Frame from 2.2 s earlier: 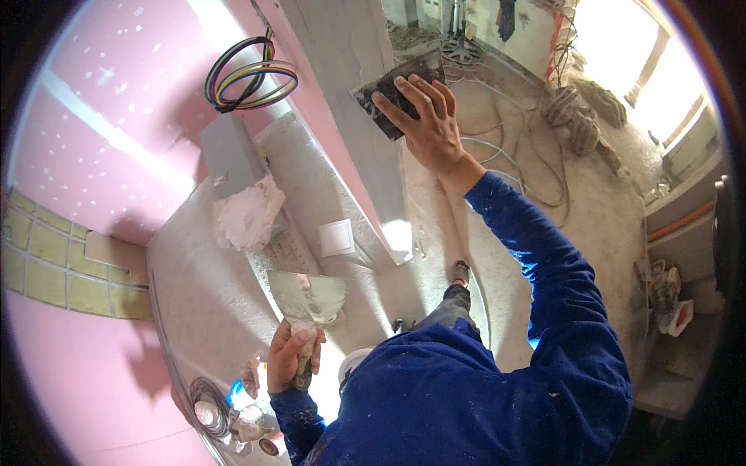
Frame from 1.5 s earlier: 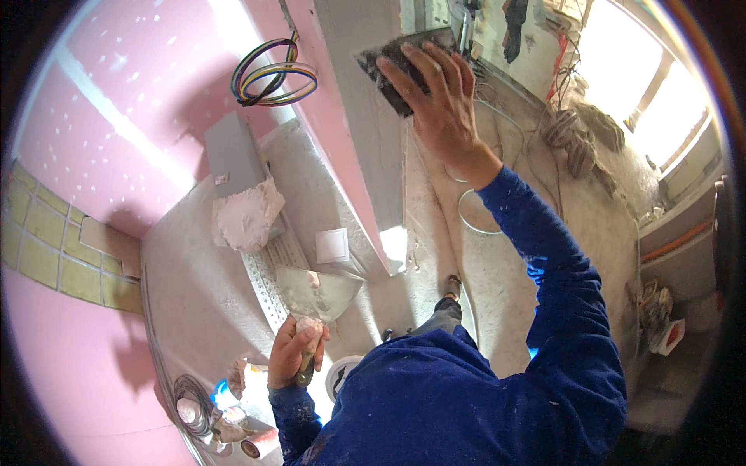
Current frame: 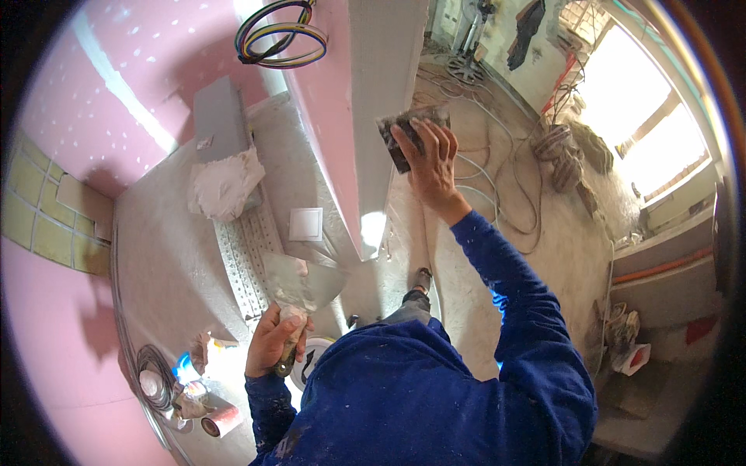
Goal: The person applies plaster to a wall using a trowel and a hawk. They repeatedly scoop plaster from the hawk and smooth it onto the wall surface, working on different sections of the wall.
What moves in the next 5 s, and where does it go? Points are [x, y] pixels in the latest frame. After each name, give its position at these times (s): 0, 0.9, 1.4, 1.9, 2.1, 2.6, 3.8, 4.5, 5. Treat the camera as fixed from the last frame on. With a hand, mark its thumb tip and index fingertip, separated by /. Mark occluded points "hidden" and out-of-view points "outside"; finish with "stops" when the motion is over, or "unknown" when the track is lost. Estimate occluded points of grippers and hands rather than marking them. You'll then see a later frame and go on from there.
black rectangular plastering blade: [413, 136] [426, 77] [414, 90] [397, 173] [396, 200] [390, 274] [410, 87] [410, 169] [428, 198]
wide metal putty knife with handle: [298, 297] [315, 295] [304, 300] [310, 294] [316, 298] [342, 275] [304, 276] [335, 268] [335, 266]
left hand: [294, 316]/[300, 305] [310, 319]/[314, 313] [304, 319]/[306, 311] [307, 320]/[311, 314] [313, 318]/[316, 314] [340, 303]/[347, 280] [293, 294]/[289, 273] [326, 290]/[334, 273] [325, 289]/[333, 269]
right hand: [414, 159]/[395, 134] [431, 101]/[404, 64] [421, 112]/[385, 83] [402, 187]/[376, 174] [407, 215]/[384, 191] [402, 286]/[381, 265] [406, 118]/[412, 75] [412, 179]/[408, 154] [424, 212]/[416, 186]

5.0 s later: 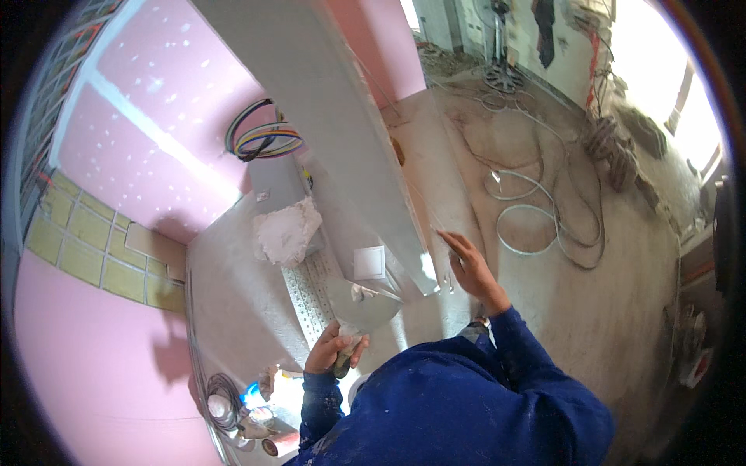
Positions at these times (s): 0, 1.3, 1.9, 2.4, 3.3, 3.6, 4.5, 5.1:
black rectangular plastering blade: [449, 243] [438, 148] [368, 70] [406, 177] [409, 157] [427, 202] [394, 345] [418, 311]
wide metal putty knife with handle: [359, 317] [368, 329] [352, 345] [357, 343] [354, 344] [353, 345] [361, 331] [359, 322]
left hand: [347, 338]/[359, 319] [359, 363]/[359, 349] [346, 372]/[344, 367] [351, 372]/[349, 364] [348, 370]/[350, 364] [349, 371]/[349, 364] [350, 359]/[365, 342] [354, 353]/[355, 345]
right hand: [448, 257]/[434, 233] [451, 178]/[428, 137] [402, 97]/[333, 72] [420, 190]/[380, 170] [421, 176]/[376, 165] [433, 217]/[403, 211] [411, 358]/[378, 339] [428, 312]/[423, 300]

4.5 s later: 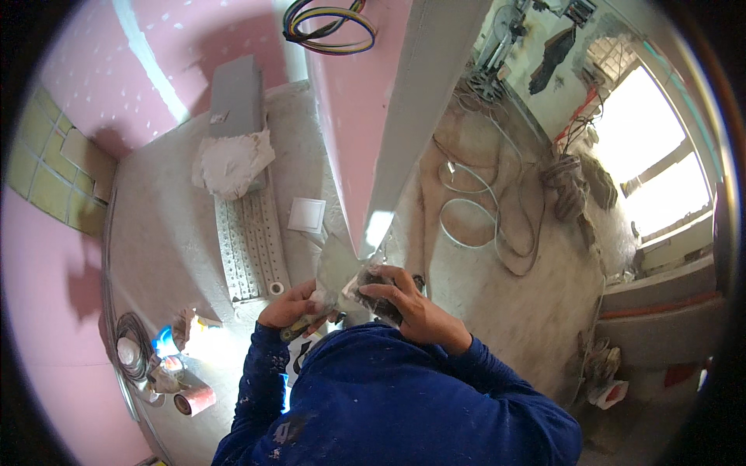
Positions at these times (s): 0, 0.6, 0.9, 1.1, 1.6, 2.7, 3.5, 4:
black rectangular plastering blade: [377, 295] [399, 263] [429, 255] [409, 237] [394, 196] [420, 190] [397, 217] [417, 180]
wide metal putty knife with handle: [335, 276] [335, 264] [345, 300] [325, 295] [302, 307] [304, 308] [305, 308] [311, 308]
left hand: [320, 306]/[334, 290] [328, 299]/[324, 291] [334, 323]/[328, 302] [319, 321]/[307, 312] [300, 332]/[294, 327] [302, 332]/[297, 321] [302, 331]/[295, 326] [310, 331]/[304, 324]
right hand: [388, 312]/[365, 285] [413, 266]/[404, 253] [438, 258]/[422, 244] [417, 239]/[410, 225] [405, 183]/[400, 181] [410, 195]/[412, 191] [404, 207]/[398, 202] [421, 174]/[417, 168]

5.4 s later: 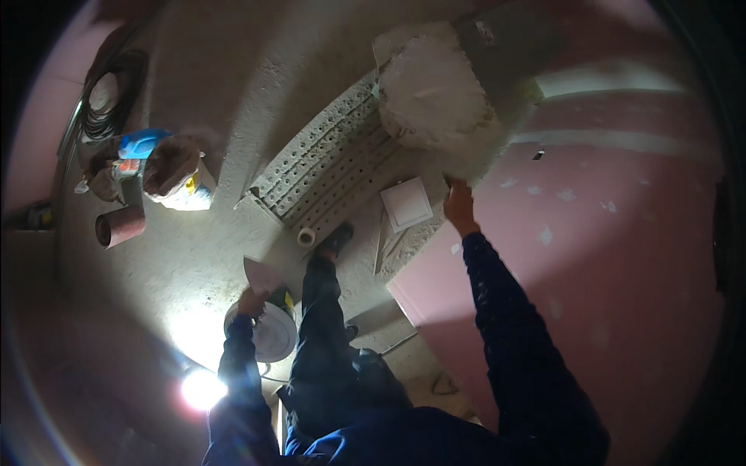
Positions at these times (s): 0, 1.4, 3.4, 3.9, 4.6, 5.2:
black rectangular plastering blade: [450, 183] [409, 119] outside [430, 465] outside outside
wide metal putty knife with handle: [261, 281] [267, 283] [395, 425] outside outside [436, 465]
left hand: [268, 295]/[265, 297] [274, 294]/[268, 297] [368, 454]/[380, 424] outside outside outside/[431, 457]
right hand: [449, 192]/[447, 174] [417, 125]/[411, 115] outside outside outside outside

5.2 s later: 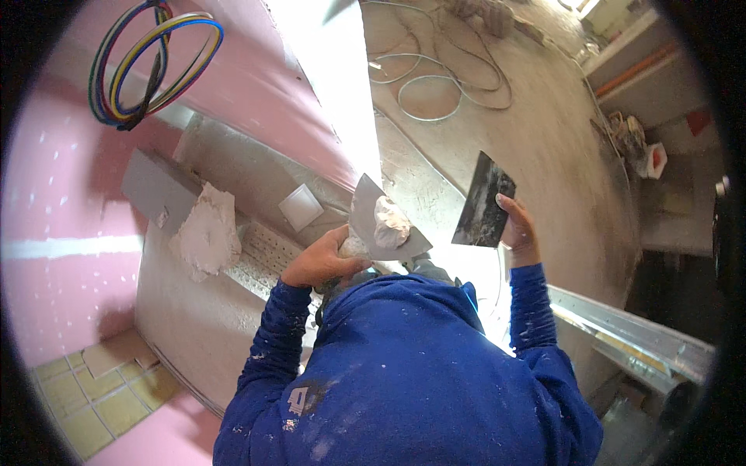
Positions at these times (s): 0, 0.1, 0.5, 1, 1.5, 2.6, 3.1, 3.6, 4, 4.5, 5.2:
black rectangular plastering blade: [484, 203] [497, 207] [450, 238] [451, 233] [381, 166] [373, 160] [374, 162] [370, 162] [369, 150] [369, 152] [362, 141]
wide metal putty knife with handle: [379, 227] [382, 229] [385, 236] [318, 229] [277, 262] [287, 255] [289, 258] [283, 260] [286, 263] [277, 266] [289, 263]
left hand: [369, 261]/[371, 234] [368, 260]/[372, 235] [363, 268]/[374, 252] [306, 256]/[317, 234] [269, 278]/[281, 266] [294, 246]/[280, 263] [294, 259]/[283, 268] [284, 273]/[276, 268] [283, 280]/[288, 269] [281, 276]/[277, 272] [288, 273]/[287, 268]
right hand: [502, 198]/[486, 187] [488, 224]/[476, 206] [449, 286]/[417, 267] [461, 251]/[454, 234] [384, 186]/[385, 166] [372, 176]/[377, 153] [373, 182]/[376, 156] [366, 183]/[373, 158] [370, 173]/[371, 150] [361, 173]/[370, 144] [355, 164]/[363, 147]

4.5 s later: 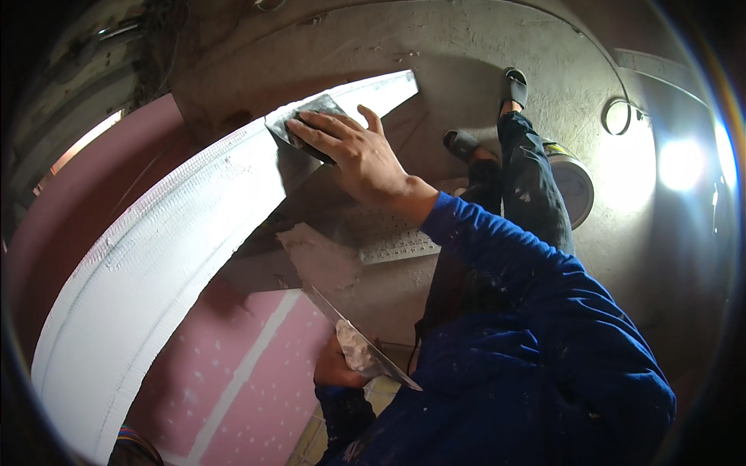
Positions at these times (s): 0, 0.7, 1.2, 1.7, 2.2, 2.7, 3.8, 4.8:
black rectangular plastering blade: [310, 126] [280, 137] [280, 133] [332, 103] [261, 190] [293, 181] [260, 211] [183, 218]
wide metal putty knife with handle: [360, 346] [362, 353] [361, 362] [355, 360] [352, 365] [355, 361] [355, 369] [346, 370]
left hand: [369, 357]/[366, 349] [367, 371]/[365, 357] [371, 387]/[357, 367] [367, 389]/[351, 366] [357, 392]/[362, 370] [356, 391]/[364, 369] [365, 394]/[356, 371] [363, 396]/[360, 374]
right hand: [338, 150]/[294, 122] [309, 170]/[294, 136] [309, 164]/[264, 133] [347, 127]/[330, 99] [298, 204]/[244, 169] [333, 195]/[290, 166] [297, 233]/[242, 201] [241, 233]/[168, 199]

